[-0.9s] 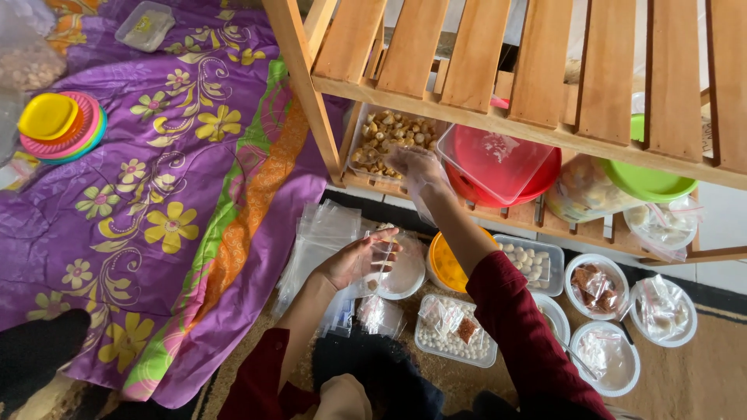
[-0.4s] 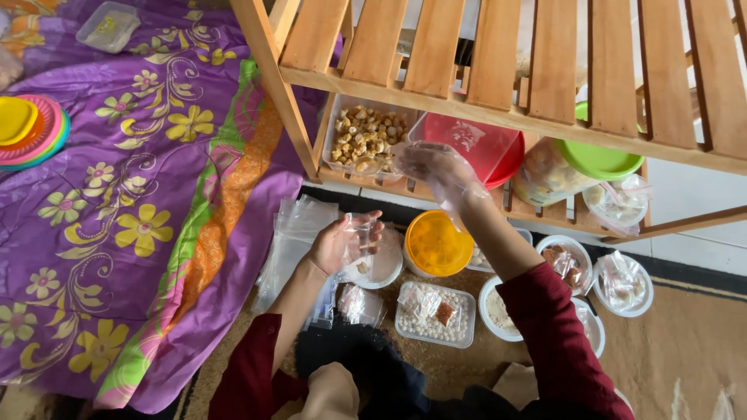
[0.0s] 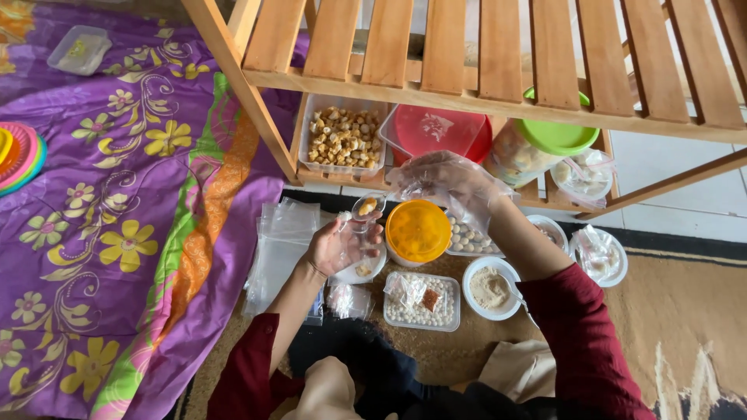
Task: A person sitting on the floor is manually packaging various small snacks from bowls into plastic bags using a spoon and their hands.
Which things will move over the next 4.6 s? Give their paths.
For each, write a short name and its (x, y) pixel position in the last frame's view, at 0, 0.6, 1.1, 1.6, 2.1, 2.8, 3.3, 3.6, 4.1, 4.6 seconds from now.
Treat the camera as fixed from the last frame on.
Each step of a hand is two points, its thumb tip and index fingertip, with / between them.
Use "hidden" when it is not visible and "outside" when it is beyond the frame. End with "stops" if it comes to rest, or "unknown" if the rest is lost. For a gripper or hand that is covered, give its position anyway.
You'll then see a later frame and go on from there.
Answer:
small clear plastic bag: (354, 243) (381, 259) (386, 262) (394, 258) (385, 255) (384, 265) (379, 268) (357, 258) (331, 243) (309, 239)
clear plastic spoon: (373, 205) (387, 246) (393, 249) (400, 240) (396, 233) (397, 233) (382, 243) (358, 228) (329, 208) (338, 132)
left hand: (341, 217)/(380, 215) (371, 232)/(406, 236) (369, 237)/(421, 239) (393, 233)/(425, 237) (391, 221)/(421, 224) (386, 232)/(415, 220) (378, 255)/(407, 236) (357, 240)/(384, 224) (305, 222)/(351, 223) (276, 215)/(325, 217)
right hand: (413, 169)/(405, 166) (381, 240)/(369, 237) (405, 230)/(399, 230) (394, 226)/(395, 223) (395, 212)/(387, 210) (397, 210)/(395, 213) (388, 228)/(378, 227) (369, 212)/(363, 220) (337, 190)/(325, 187) (345, 119)/(344, 121)

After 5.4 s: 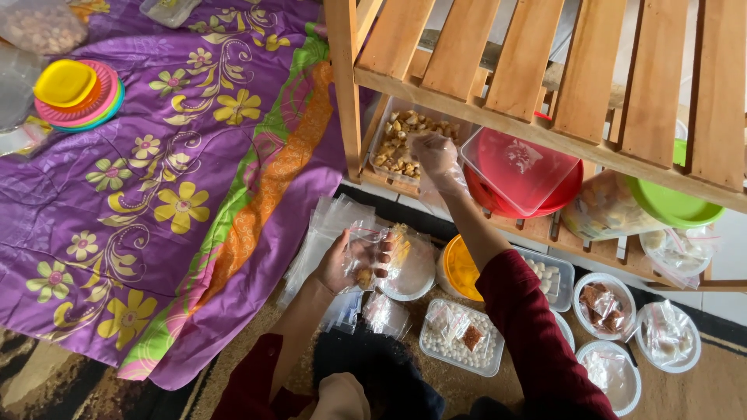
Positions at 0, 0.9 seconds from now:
small clear plastic bag: (365, 257) (390, 257)
clear plastic spoon: (405, 156) (425, 185)
left hand: (343, 227)/(384, 236) (371, 225)/(415, 236)
right hand: (410, 140)/(411, 144) (447, 165)/(453, 172)

